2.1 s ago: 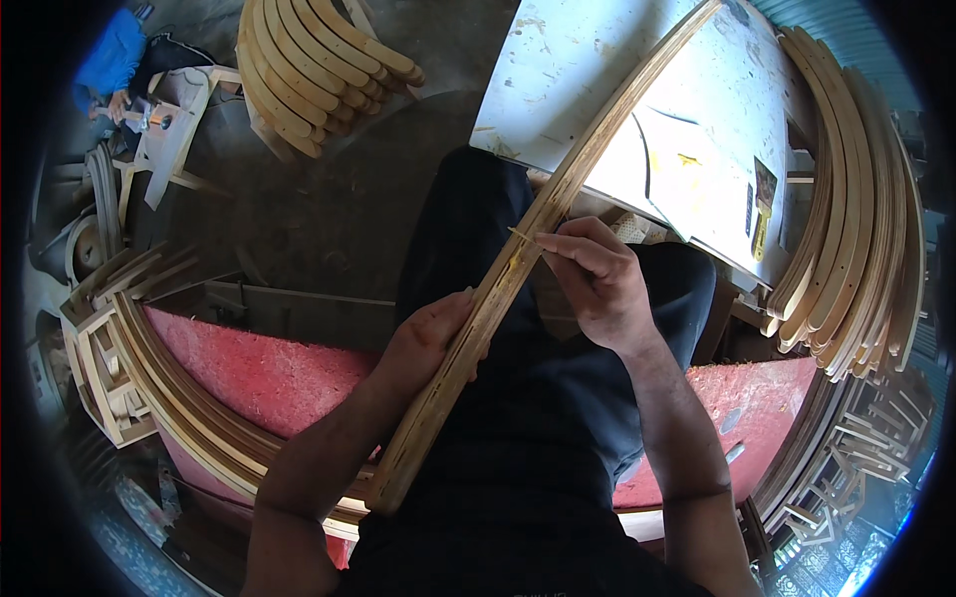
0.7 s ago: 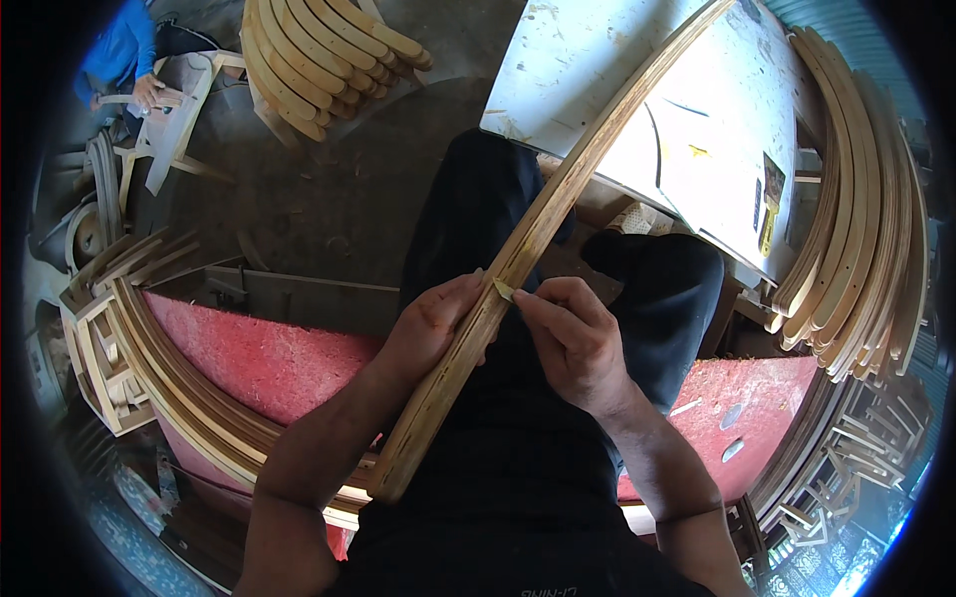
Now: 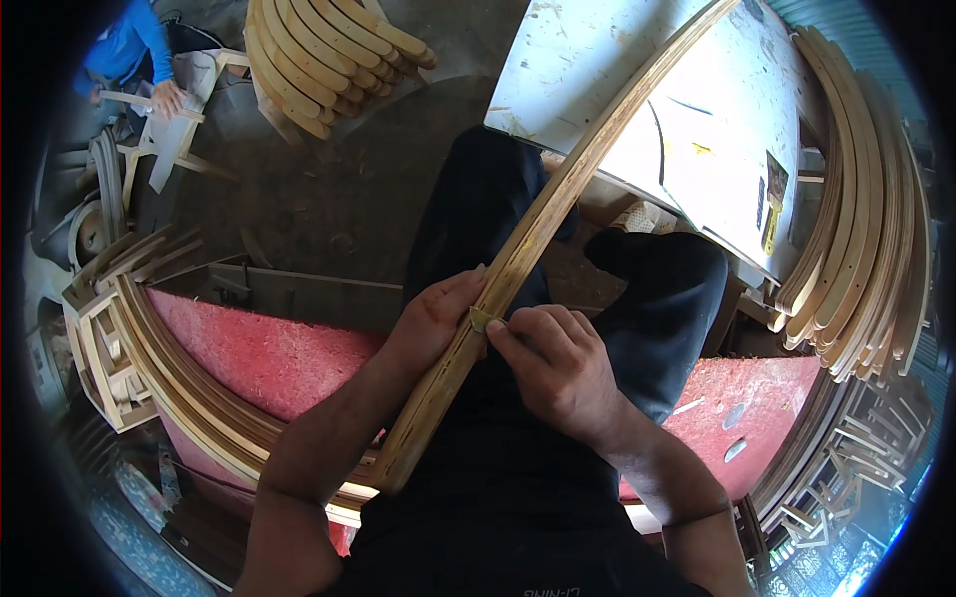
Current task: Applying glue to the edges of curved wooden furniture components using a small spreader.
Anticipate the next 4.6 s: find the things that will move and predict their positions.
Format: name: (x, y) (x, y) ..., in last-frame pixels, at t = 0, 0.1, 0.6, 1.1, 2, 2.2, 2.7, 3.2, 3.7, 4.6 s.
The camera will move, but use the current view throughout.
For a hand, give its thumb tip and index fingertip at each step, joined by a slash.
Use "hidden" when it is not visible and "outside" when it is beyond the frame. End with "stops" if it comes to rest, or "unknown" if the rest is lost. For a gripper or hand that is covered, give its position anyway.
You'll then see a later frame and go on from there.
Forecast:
long curved laminated wooden slat: (535, 233) (535, 231) (536, 228) (536, 228) (538, 227) (538, 226) (547, 202) (565, 175) (554, 190) (544, 209)
small flat glue spreader: (484, 321) (483, 326) (545, 237) (496, 318) (544, 235) (515, 274) (583, 229) (698, 157) (659, 169) (577, 185)
left hand: (477, 266)/(498, 300) (477, 266)/(498, 300) (479, 265)/(505, 293) (476, 268)/(504, 297) (480, 266)/(507, 294) (478, 267)/(506, 296) (464, 283)/(490, 306) (460, 280)/(485, 304) (447, 282)/(475, 294) (469, 283)/(488, 279)
right hand: (517, 347)/(494, 325) (519, 346)/(497, 330) (561, 258)/(556, 241) (531, 335)/(509, 319) (563, 256)/(556, 239) (549, 289)/(529, 273) (604, 254)/(601, 240) (702, 171)/(701, 163) (667, 181)/(657, 176) (575, 225)/(578, 193)

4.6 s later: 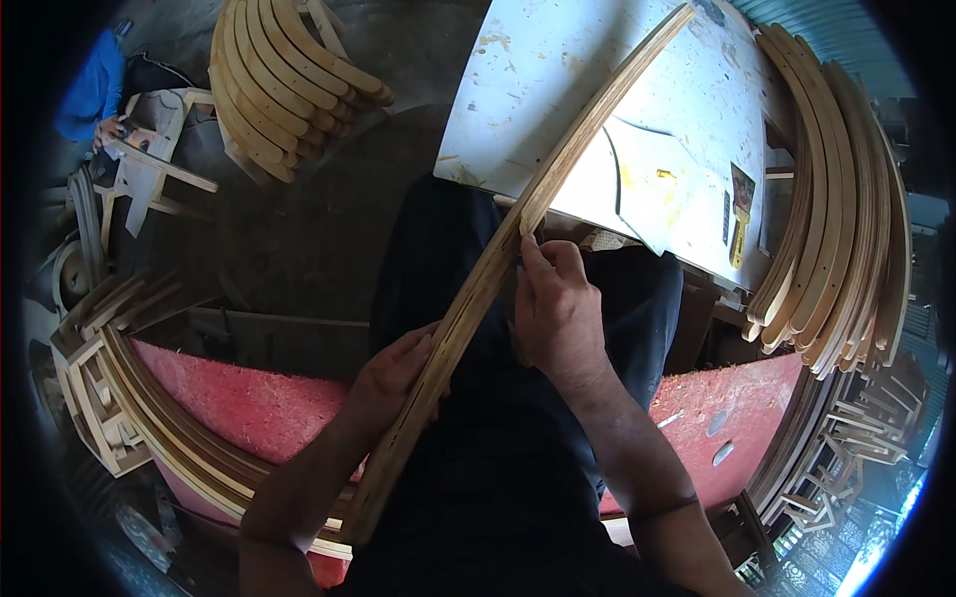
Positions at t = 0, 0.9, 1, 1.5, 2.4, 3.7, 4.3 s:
long curved laminated wooden slat: (497, 257) (495, 261) (496, 261) (494, 265) (491, 270) (487, 274) (485, 278)
small flat glue spreader: (527, 233) (507, 258) (506, 261) (532, 259) (509, 260) (491, 292) (508, 297)
right hand: (528, 272)/(528, 240) (516, 293)/(511, 262) (517, 298)/(511, 268) (555, 287)/(539, 264) (525, 279)/(515, 261) (511, 313)/(498, 298) (519, 296)/(516, 293)

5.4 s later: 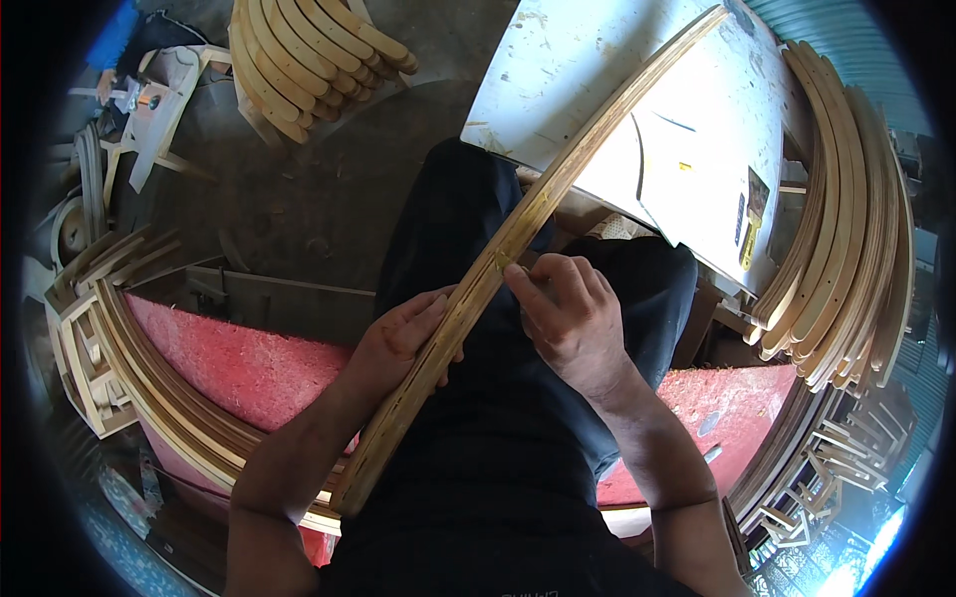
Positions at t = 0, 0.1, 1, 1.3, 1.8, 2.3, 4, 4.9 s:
small flat glue spreader: (506, 266) (508, 267) (548, 216) (513, 245) (567, 187) (513, 268) (551, 202) (551, 196)
right hand: (531, 297)/(516, 272) (535, 296)/(518, 274) (560, 241)/(550, 222) (539, 268)/(521, 246) (582, 211)/(574, 192) (545, 283)/(524, 271) (564, 229)/(556, 203) (568, 223)/(553, 199)

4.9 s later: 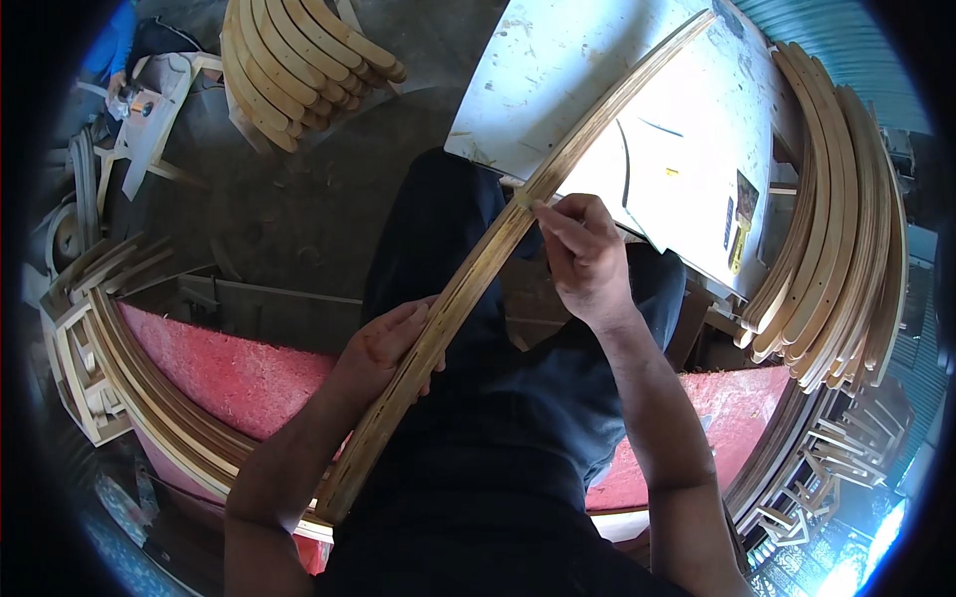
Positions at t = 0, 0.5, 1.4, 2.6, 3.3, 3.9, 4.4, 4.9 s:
long curved laminated wooden slat: (494, 248) (495, 246) (495, 246) (491, 212) (499, 202) (493, 237) (491, 246) (488, 251)
small flat glue spreader: (532, 206) (554, 224) (532, 205) (671, 195) (658, 182) (570, 209) (548, 190) (537, 202)
left hand: (424, 304)/(450, 306) (422, 305)/(447, 304) (425, 304)/(452, 305) (372, 324)/(391, 346) (370, 341)/(385, 349) (388, 343)/(405, 351) stops
right hand: (549, 232)/(534, 209) (569, 244)/(561, 226) (552, 231)/(544, 211) (674, 211)/(677, 202) (658, 200)/(658, 190) (577, 224)/(569, 208) (556, 219)/(556, 191) (537, 232)/(539, 209)

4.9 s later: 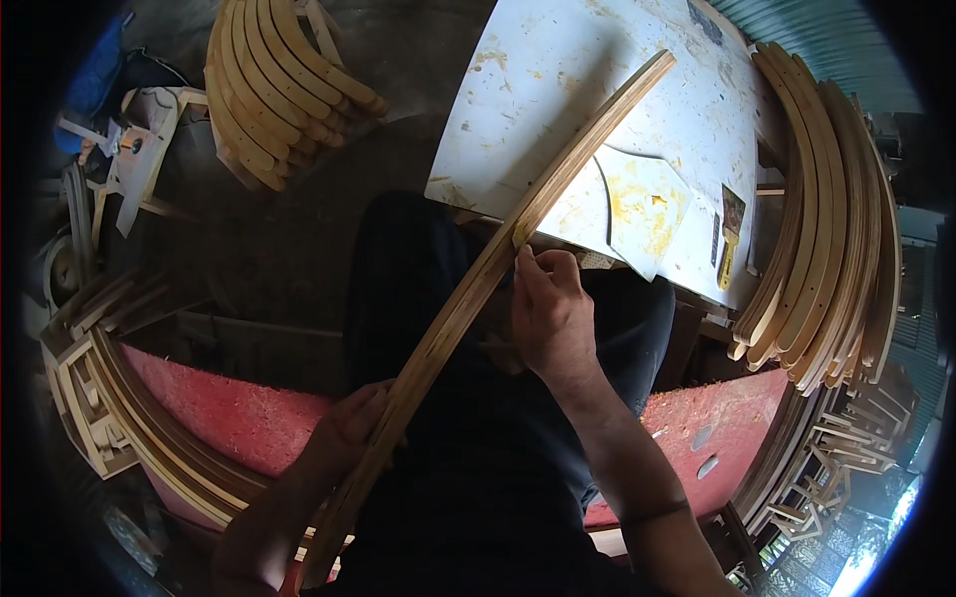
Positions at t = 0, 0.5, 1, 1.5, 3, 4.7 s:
long curved laminated wooden slat: (475, 293) (475, 293) (476, 291) (472, 296) (465, 307) (484, 233)
small flat glue spreader: (520, 243) (509, 261) (497, 283) (534, 216) (499, 275) (473, 295)
right hand: (521, 273)/(522, 250) (513, 297)/(512, 267) (516, 320)/(504, 287) (549, 236)/(540, 216) (516, 296)/(508, 278) (498, 321)/(485, 301)

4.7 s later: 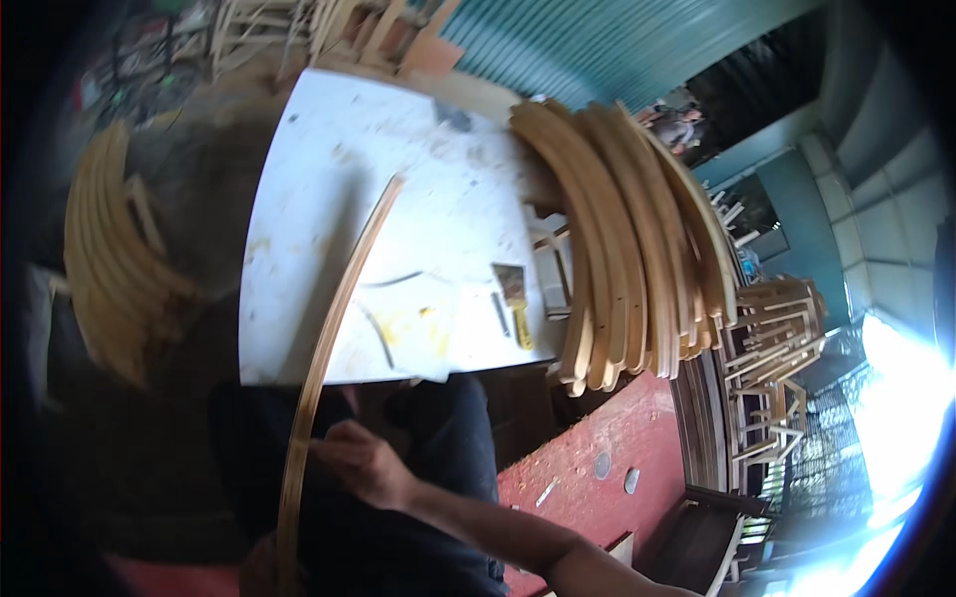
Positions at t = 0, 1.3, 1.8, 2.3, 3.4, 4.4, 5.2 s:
long curved laminated wooden slat: (312, 388) (309, 395) (310, 426) (315, 426) (313, 429) (313, 443) (312, 447)
small flat glue spreader: (306, 443) (439, 313) (381, 361) (341, 350) (330, 378) stops
left hand: (286, 550)/(289, 536) (265, 548)/(281, 543) (273, 546)/(288, 537) (280, 552)/(287, 536) stops
right hand: (334, 458)/(316, 445) (445, 327)/(442, 318) (390, 374)/(383, 366) (353, 373)/(347, 352) (338, 405)/(333, 384) (357, 383)/(337, 374) (350, 385)/(328, 376)

